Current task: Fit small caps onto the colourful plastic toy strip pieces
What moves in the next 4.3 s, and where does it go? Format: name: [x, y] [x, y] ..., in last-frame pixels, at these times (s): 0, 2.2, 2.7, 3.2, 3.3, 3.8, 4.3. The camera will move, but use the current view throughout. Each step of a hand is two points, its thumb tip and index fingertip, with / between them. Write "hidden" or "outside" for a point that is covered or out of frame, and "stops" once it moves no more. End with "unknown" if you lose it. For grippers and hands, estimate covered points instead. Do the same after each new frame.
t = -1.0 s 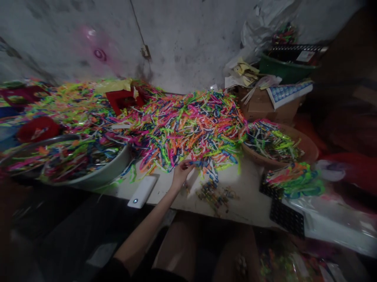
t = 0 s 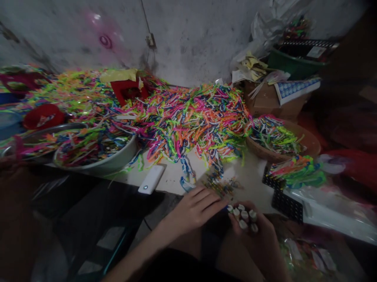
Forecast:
handful of small white caps: [244, 217] hidden hidden [249, 206] [250, 203] [251, 213] [247, 216]
yellow plastic toy strip: hidden [208, 154] [212, 153] [218, 174] [222, 184] [218, 188] [213, 193]
left hand: [217, 207]/[227, 203] [208, 167]/[210, 163] [212, 161]/[211, 155] unknown

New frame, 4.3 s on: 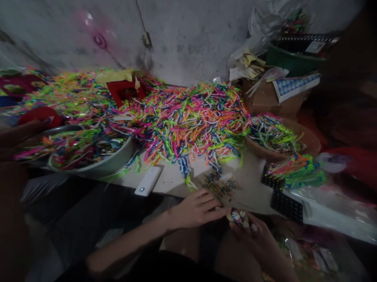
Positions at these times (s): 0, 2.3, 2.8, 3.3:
yellow plastic toy strip: [206, 197] hidden [190, 166] [190, 166]
orange plastic toy strip: hidden [205, 157] [209, 195] [208, 197]
left hand: [217, 210]/[230, 209] [205, 161]/[207, 159] [224, 205]/[225, 200] [221, 209]/[227, 204]

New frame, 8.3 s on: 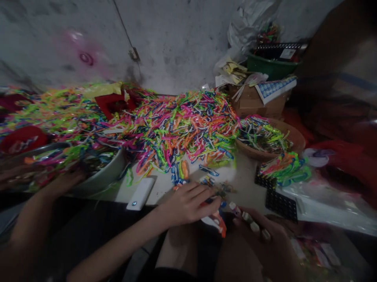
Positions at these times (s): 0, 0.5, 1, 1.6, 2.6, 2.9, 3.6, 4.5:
handful of small white caps: [249, 221] [244, 245] [232, 259] [201, 184] [198, 208] [199, 216] [209, 223] [193, 200]
orange, white and blue toy strips: [211, 215] [205, 243] [201, 258] [165, 199] [170, 222] [174, 228] [181, 232] [167, 205]
left hand: [213, 203]/[219, 199] [208, 224]/[215, 221] [208, 240]/[218, 232] [171, 203]/[172, 205] [176, 214]/[183, 204] [180, 219]/[186, 210] [185, 225]/[194, 218] [178, 206]/[181, 202]
right hand: [235, 220]/[231, 211] [246, 243]/[231, 224] [242, 253]/[218, 236] [199, 192]/[202, 193] [189, 210]/[188, 207] [195, 215]/[190, 210] [202, 222]/[207, 231] [187, 202]/[186, 200]

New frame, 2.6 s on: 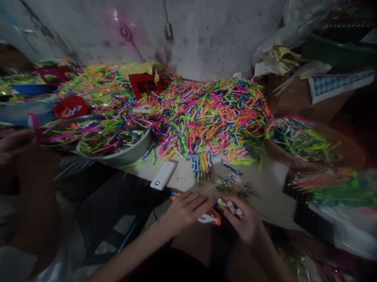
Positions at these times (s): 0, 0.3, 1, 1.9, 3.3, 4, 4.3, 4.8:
handful of small white caps: [231, 207] [230, 215] [234, 222] [221, 195] [245, 176] [238, 185] [254, 207] [256, 215]
orange, white and blue toy strips: [202, 214] [205, 220] [208, 224] [194, 194] [205, 163] hidden hidden hidden
blue and white toy strip: [231, 167] [231, 167] [231, 167] [231, 167] [231, 168] [227, 176] [226, 191] [220, 199]
left hand: [209, 207]/[216, 199] [212, 213]/[217, 205] [213, 219]/[221, 214] [205, 198]/[207, 194] [206, 167]/[209, 165] [227, 186]/[233, 179] [237, 198]/[230, 190] [242, 213]/[240, 205]
right hand: [221, 206]/[218, 202] [226, 213]/[219, 205] [226, 220]/[230, 229] [215, 197]/[212, 193] [243, 174]/[241, 174] [235, 184]/[232, 184] [248, 208]/[244, 204] [251, 215]/[245, 207]

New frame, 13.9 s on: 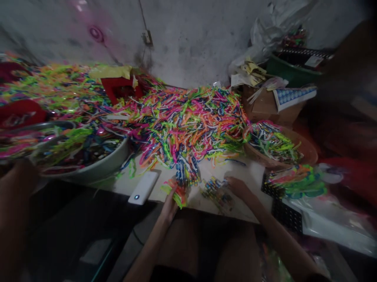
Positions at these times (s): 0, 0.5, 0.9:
right hand: [228, 184]/[225, 181] [227, 179]/[230, 179] [221, 181]/[214, 179]

